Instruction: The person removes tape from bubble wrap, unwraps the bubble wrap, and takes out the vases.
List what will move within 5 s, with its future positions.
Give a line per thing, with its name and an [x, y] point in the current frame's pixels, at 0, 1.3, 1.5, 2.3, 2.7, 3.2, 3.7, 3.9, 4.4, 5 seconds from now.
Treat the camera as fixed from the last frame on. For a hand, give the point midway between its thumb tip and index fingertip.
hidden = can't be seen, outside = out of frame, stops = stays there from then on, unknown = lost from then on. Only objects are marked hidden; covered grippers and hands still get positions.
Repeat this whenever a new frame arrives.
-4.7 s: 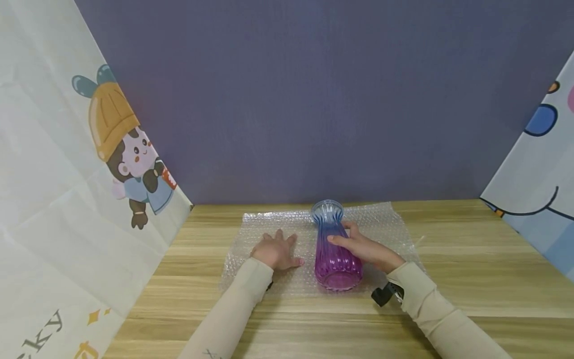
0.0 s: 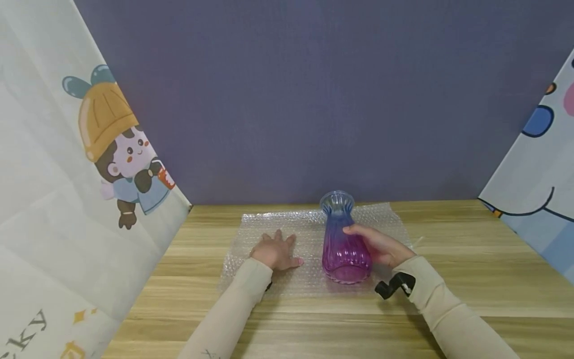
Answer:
blue and purple glass vase: [344, 241] [344, 244] [342, 254] [338, 253] [338, 249] [337, 254] [340, 251] [342, 248] [359, 240] [368, 237]
right hand: [344, 231] [346, 227] [346, 234] [343, 233] [347, 234] [347, 238] [350, 237] [352, 236] [369, 231] [378, 227]

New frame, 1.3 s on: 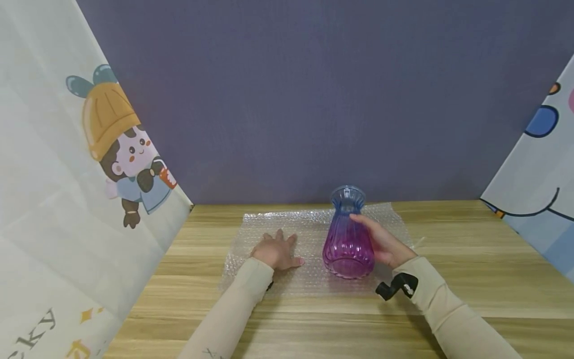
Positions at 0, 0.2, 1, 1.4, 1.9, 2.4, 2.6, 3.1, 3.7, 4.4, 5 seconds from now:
blue and purple glass vase: [348, 236] [346, 245] [342, 244] [342, 241] [341, 245] [344, 243] [346, 240] [362, 231] [371, 228] [375, 225] [380, 224]
right hand: [349, 219] [349, 226] [347, 225] [350, 225] [351, 229] [354, 228] [356, 227] [371, 222] [380, 218] [384, 215] [387, 214]

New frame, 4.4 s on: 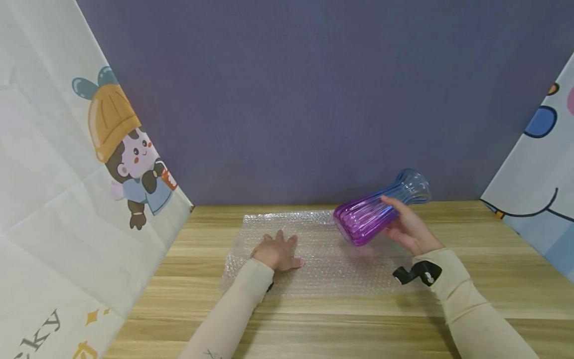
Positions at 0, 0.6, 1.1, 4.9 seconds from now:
blue and purple glass vase: [378, 209] [383, 208] [386, 206] [436, 199]
right hand: [386, 199] [388, 197] [391, 197] [447, 190]

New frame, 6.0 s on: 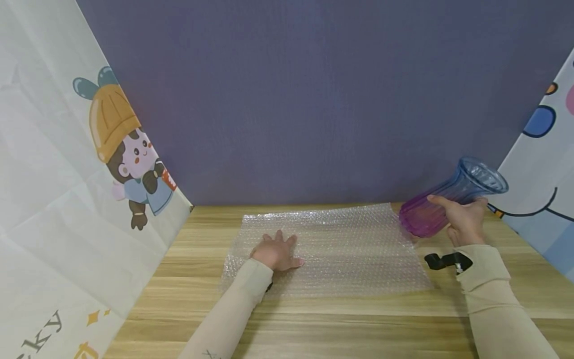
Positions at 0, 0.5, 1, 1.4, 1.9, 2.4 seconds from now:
right hand: [458, 191] [455, 193] [451, 194] [447, 195] [445, 195] [461, 183]

